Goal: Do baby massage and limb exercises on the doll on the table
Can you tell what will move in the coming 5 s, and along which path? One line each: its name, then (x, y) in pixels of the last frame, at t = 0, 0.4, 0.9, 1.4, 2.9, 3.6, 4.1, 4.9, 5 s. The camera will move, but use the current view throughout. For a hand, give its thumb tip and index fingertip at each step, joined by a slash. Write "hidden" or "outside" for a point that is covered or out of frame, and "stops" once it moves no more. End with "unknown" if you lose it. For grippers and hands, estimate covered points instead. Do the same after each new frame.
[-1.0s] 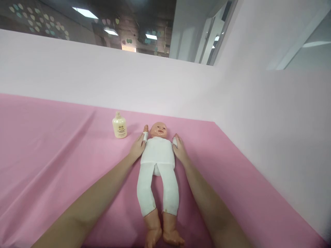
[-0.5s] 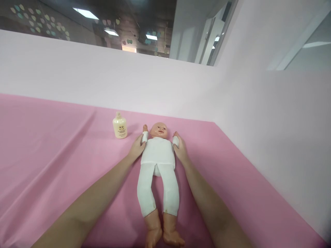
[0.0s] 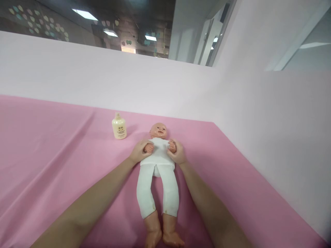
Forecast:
left hand: (152, 149)/(151, 143) (150, 145)/(150, 138) (146, 141)/(143, 132) (144, 141)/(144, 134) (145, 141)/(142, 133) (144, 143)/(142, 131) (151, 150)/(150, 146) (145, 140)/(141, 129) (144, 141)/(142, 132)
right hand: (166, 149)/(169, 139) (168, 145)/(172, 135) (173, 143)/(176, 132) unknown

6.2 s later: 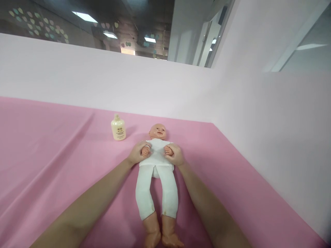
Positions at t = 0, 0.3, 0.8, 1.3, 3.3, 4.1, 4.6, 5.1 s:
left hand: (152, 152)/(150, 148) (149, 145)/(148, 139) (142, 140)/(140, 133) unknown
right hand: (163, 153)/(162, 148) (167, 147)/(169, 137) (171, 143)/(176, 134) (173, 143)/(175, 137) (173, 144)/(176, 135) (165, 149)/(165, 143) (172, 143)/(177, 135) (174, 144)/(174, 136)

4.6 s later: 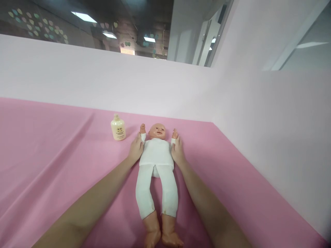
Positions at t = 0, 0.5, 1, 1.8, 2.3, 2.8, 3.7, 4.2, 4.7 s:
left hand: (143, 141)/(140, 131) (143, 143)/(142, 138) (147, 144)/(141, 132) (147, 142)/(145, 135) (144, 141)/(144, 136) (147, 142)/(144, 132) (150, 147)/(149, 142) (144, 142)/(140, 133) (143, 142)/(140, 134)
right hand: (172, 142)/(177, 134) (174, 144)/(175, 136) (170, 143)/(180, 133) (171, 143)/(176, 132) (173, 144)/(174, 134) (172, 144)/(178, 133) (167, 147)/(167, 138) (173, 142)/(175, 132) (174, 142)/(178, 134)

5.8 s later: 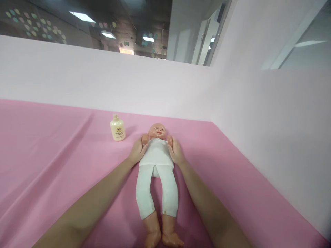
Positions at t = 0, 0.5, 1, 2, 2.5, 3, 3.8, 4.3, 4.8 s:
right hand: (168, 145)/(169, 136) (174, 141)/(177, 133) (172, 143)/(179, 133) (167, 145)/(171, 133) (172, 143)/(176, 132) unknown

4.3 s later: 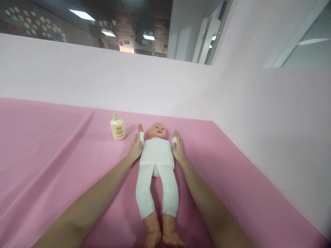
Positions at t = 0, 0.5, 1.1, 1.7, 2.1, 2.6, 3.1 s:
left hand: (143, 140)/(139, 132) (143, 140)/(141, 136) (150, 147)/(148, 143) (149, 143)/(148, 139) (142, 140)/(140, 133) (144, 141)/(137, 131) (152, 152)/(152, 147)
right hand: (173, 141)/(176, 132) (175, 141)/(174, 136) (171, 142)/(173, 136) (167, 144)/(170, 134) unknown

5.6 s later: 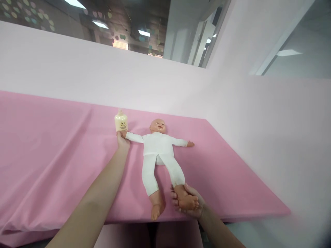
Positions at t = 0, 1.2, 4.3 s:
left hand: (119, 129)/(123, 129) (138, 133)/(136, 131) (143, 136)/(142, 132)
right hand: (182, 183)/(172, 188) (183, 150)/(170, 156) (186, 157)/(172, 158)

